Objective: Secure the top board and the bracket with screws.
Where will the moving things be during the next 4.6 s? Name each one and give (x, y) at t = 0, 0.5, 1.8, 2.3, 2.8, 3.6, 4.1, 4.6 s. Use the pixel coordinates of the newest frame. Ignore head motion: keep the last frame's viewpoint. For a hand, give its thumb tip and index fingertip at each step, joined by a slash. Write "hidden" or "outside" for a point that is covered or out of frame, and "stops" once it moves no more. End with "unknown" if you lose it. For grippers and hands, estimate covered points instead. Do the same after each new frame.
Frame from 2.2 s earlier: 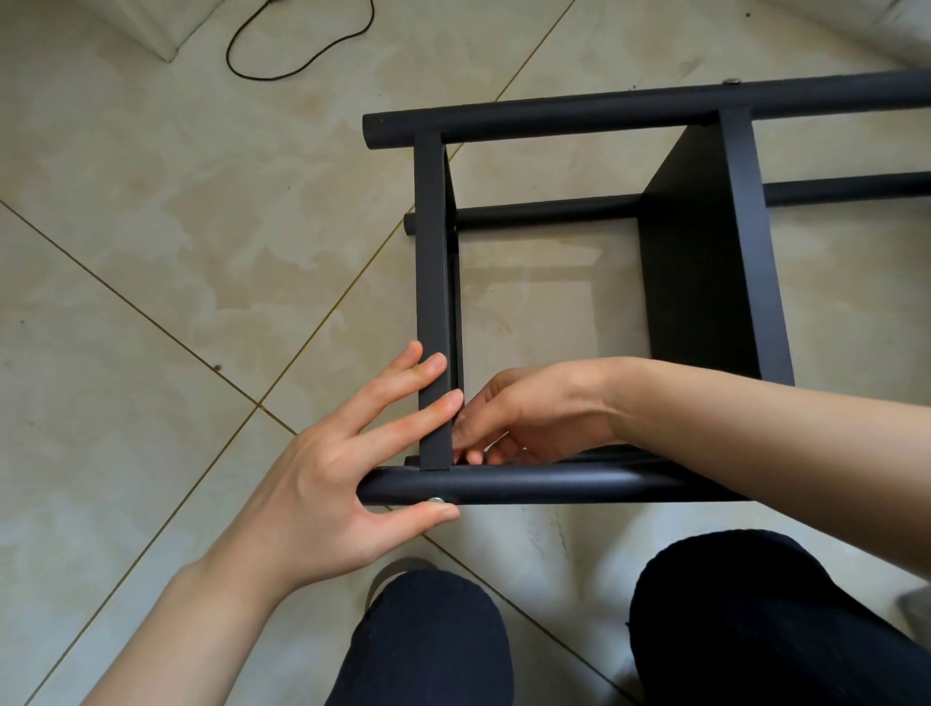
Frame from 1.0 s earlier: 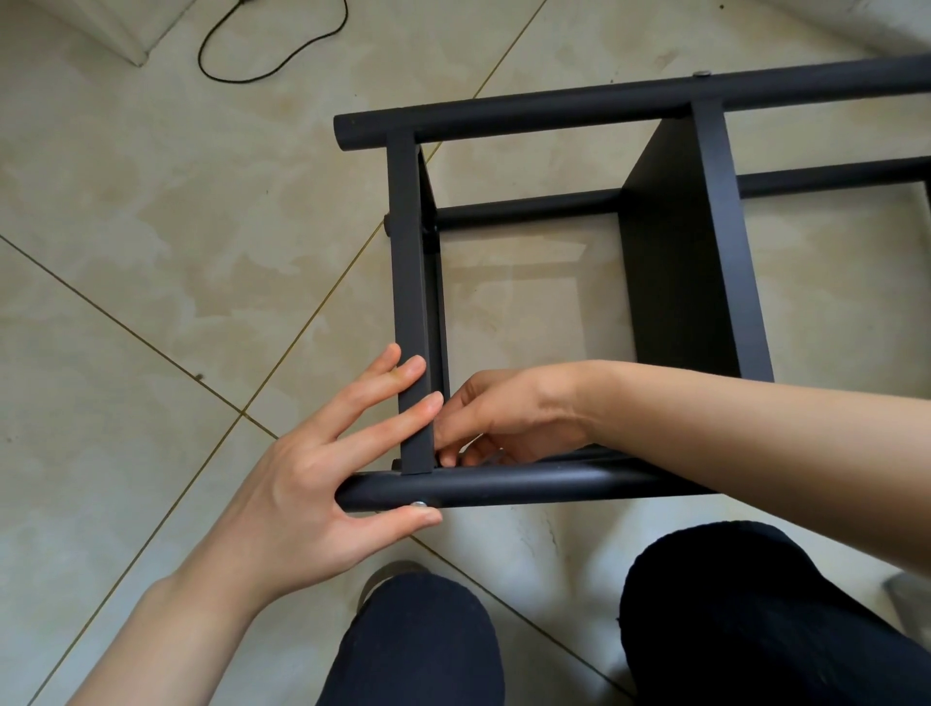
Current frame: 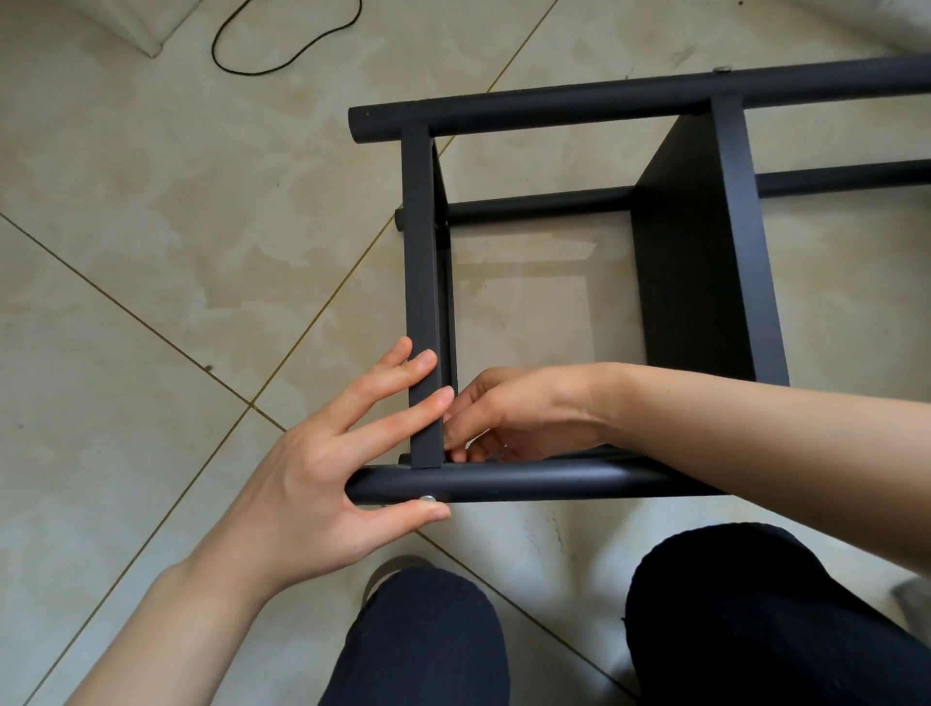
black three-tier shelf rack: (700, 269) (699, 270) (697, 269) (695, 269) (715, 280) (756, 314) (845, 272) hidden
left hand: (446, 501)/(445, 384) (444, 499)/(444, 386) (454, 504)/(453, 430) (448, 497)/(446, 401) (450, 504)/(429, 426) (410, 441)/(422, 428) (398, 333)/(397, 345) unknown
right hand: (438, 452)/(449, 462) (437, 452)/(440, 460) (437, 458)/(448, 462) (439, 453)/(456, 457) (512, 444)/(501, 456) (572, 466)/(641, 473) (619, 406)/(629, 412) unknown

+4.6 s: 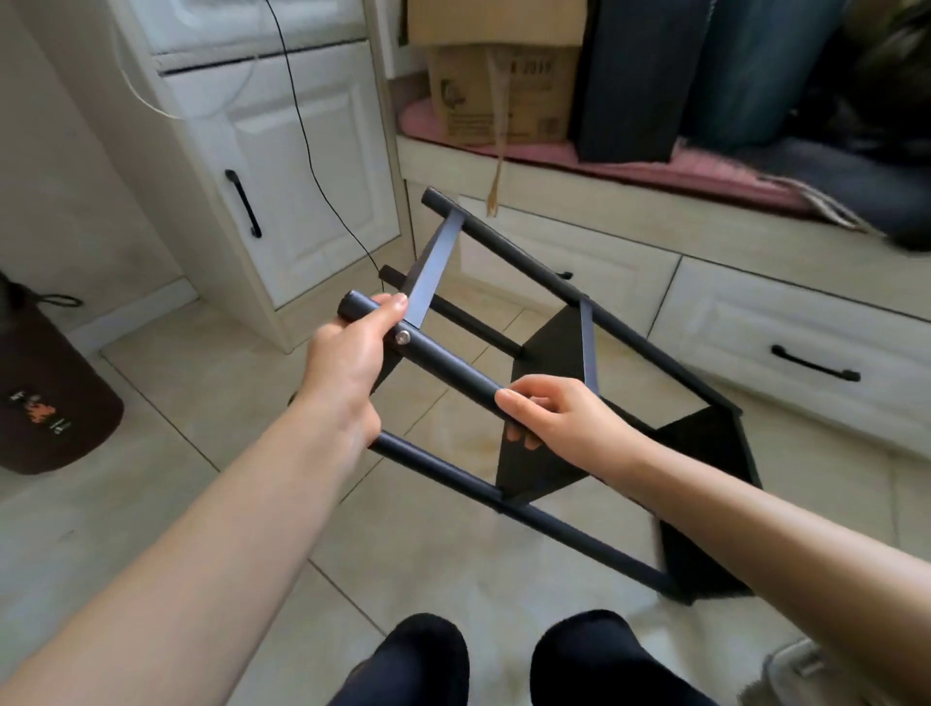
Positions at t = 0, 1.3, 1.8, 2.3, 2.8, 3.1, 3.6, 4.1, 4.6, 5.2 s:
black three-tier shelf rack: (550, 393) (736, 415) (683, 420) (667, 409) (607, 393) (628, 395) (657, 373) (745, 419) (739, 411) (742, 410)
left hand: (406, 294)/(403, 309) (735, 211)/(698, 201) (603, 241)/(577, 230) (536, 200)/(513, 153) (438, 215)/(491, 213) (585, 289)/(621, 207) (723, 277)/(728, 198) (849, 311)/(901, 222) (856, 275)/(899, 192) (872, 281)/(902, 199)
right hand: (495, 392)/(489, 407) (566, 421)/(581, 396) (518, 419)/(523, 396) (539, 394)/(538, 383) (812, 311)/(803, 332) (805, 308)/(802, 270) (839, 319)/(830, 301) outside (930, 407)/(920, 363) (927, 405)/(926, 355)

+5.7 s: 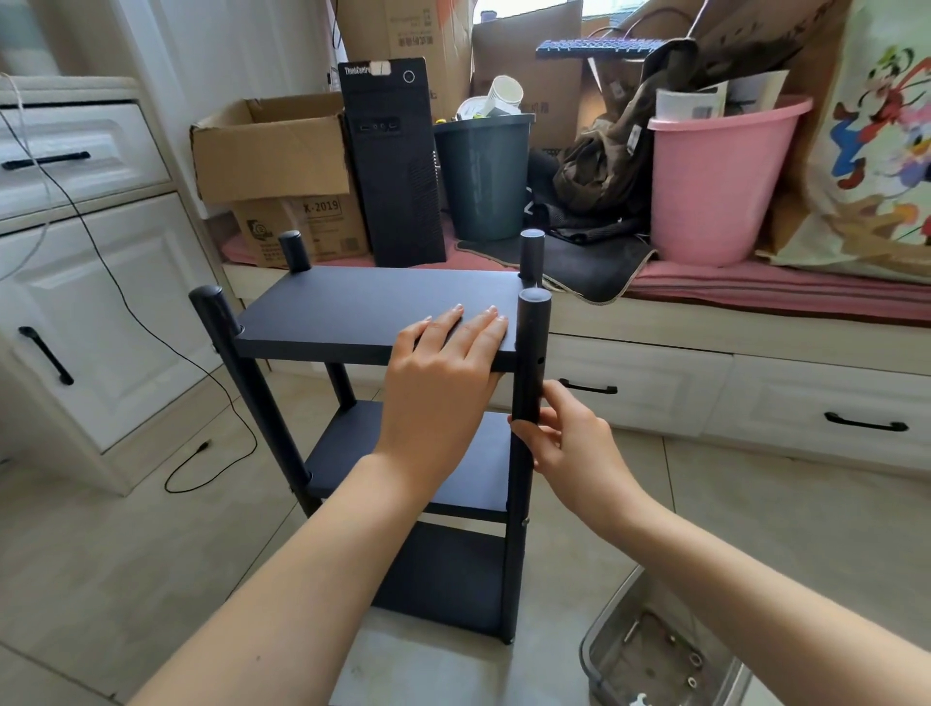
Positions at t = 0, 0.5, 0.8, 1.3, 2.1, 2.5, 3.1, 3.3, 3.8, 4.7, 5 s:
black three-tier shelf rack: (419, 454) (425, 450) (441, 451) (478, 456) (521, 449) (518, 446) (515, 452) (500, 457) (463, 471) (449, 473) (444, 472)
silver screw: hidden hidden hidden hidden hidden hidden hidden hidden (612, 430) (600, 391) (598, 387)
left hand: (480, 357)/(486, 315) (498, 354)/(532, 298) (494, 348)/(532, 297) (514, 336)/(547, 291) (548, 334)/(563, 289) (523, 340)/(556, 291) (529, 345)/(563, 298) (533, 352)/(568, 309) (526, 369)/(551, 299) (523, 376)/(474, 374) (505, 374)/(519, 367)
right hand: (514, 419)/(510, 393) (512, 418)/(516, 399) (567, 450)/(562, 437) (652, 562)/(647, 563) (610, 679)/(607, 684) (619, 684)/(591, 651) (588, 656)/(591, 654) (599, 625)/(598, 636) (622, 440)/(617, 423) (608, 401)/(622, 407) (599, 399)/(613, 403)

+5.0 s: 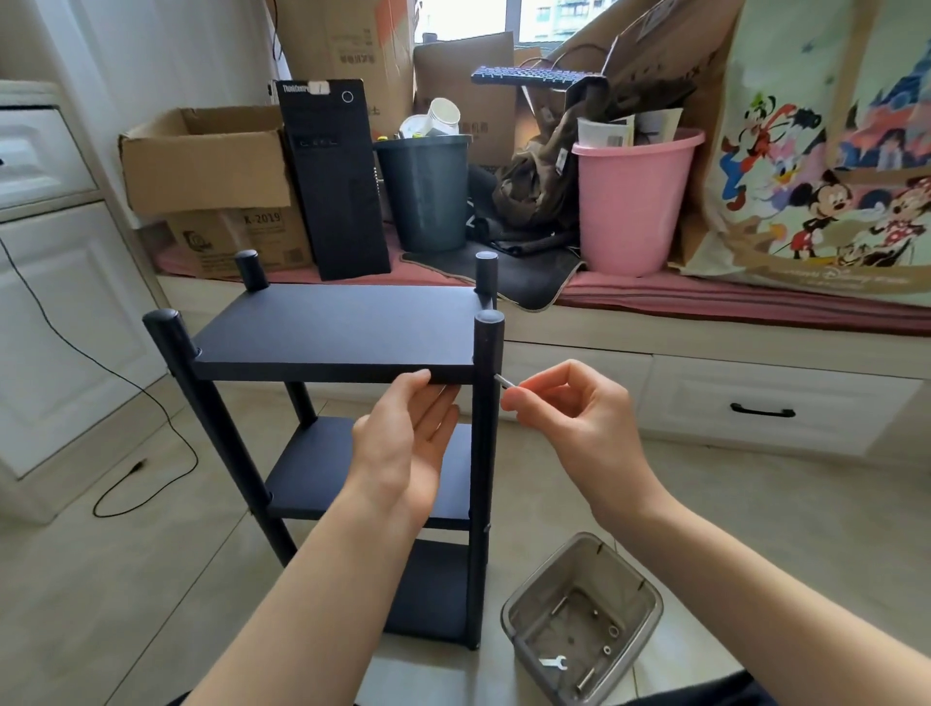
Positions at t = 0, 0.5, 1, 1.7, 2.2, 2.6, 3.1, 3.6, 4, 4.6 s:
left hand: (429, 376)/(442, 369) (464, 374)/(446, 358) (460, 369)/(446, 356) stops
right hand: (506, 394)/(518, 396) (505, 386)/(521, 391) (502, 399)/(511, 391) (502, 387)/(506, 384) (497, 386)/(504, 383) (495, 383)/(504, 380) (492, 380)/(509, 381) (488, 376)/(511, 375) (505, 380)/(504, 374) (500, 374)/(504, 373)

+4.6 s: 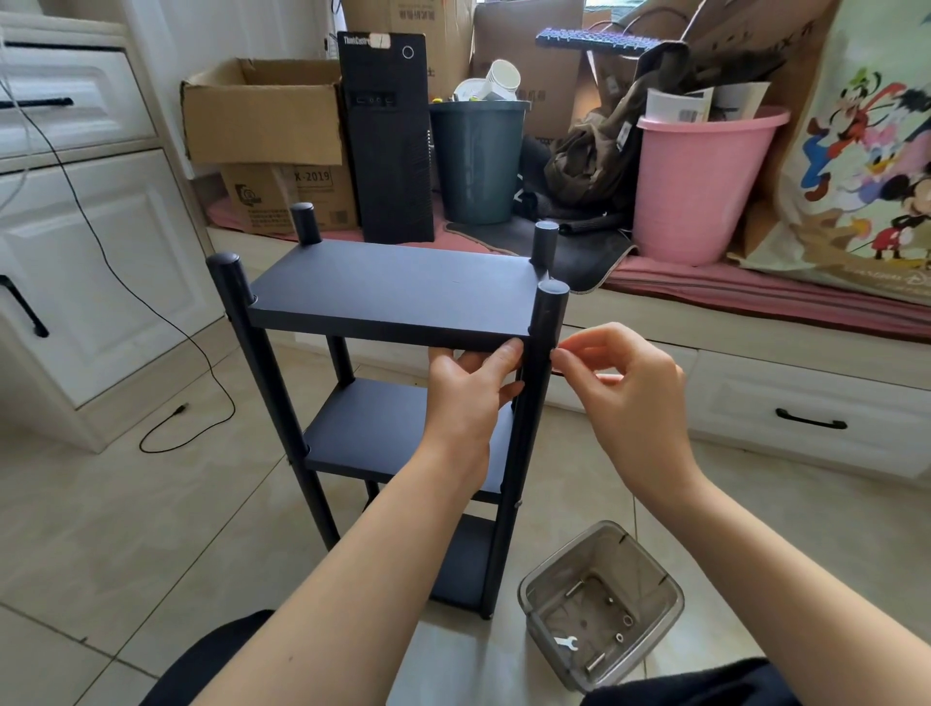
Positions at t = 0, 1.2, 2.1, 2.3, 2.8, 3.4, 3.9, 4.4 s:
black three-tier shelf rack: (410, 434) (415, 433) (470, 434) (484, 430) (500, 418) (499, 419) (479, 427) (476, 450)
silver screw: (554, 354) (552, 351) (549, 344) (548, 344) (547, 343) (546, 343) (555, 344) (595, 365)
small silver nut: hidden hidden (543, 619) (543, 619) hidden hidden (571, 577) (613, 514)
left hand: (512, 336)/(491, 323) (554, 354)/(497, 327) (553, 348)/(498, 334) (550, 348)/(498, 337) (553, 351)/(503, 335) (552, 350)/(503, 335) (559, 347)/(503, 338) (601, 370)/(530, 353)
right hand: (556, 349)/(560, 348) (560, 345)/(559, 349) (603, 560)/(606, 564) (583, 586)/(582, 589) (537, 615)/(541, 612) (540, 611)/(548, 620) (563, 586)/(569, 581) (611, 507)/(601, 517)

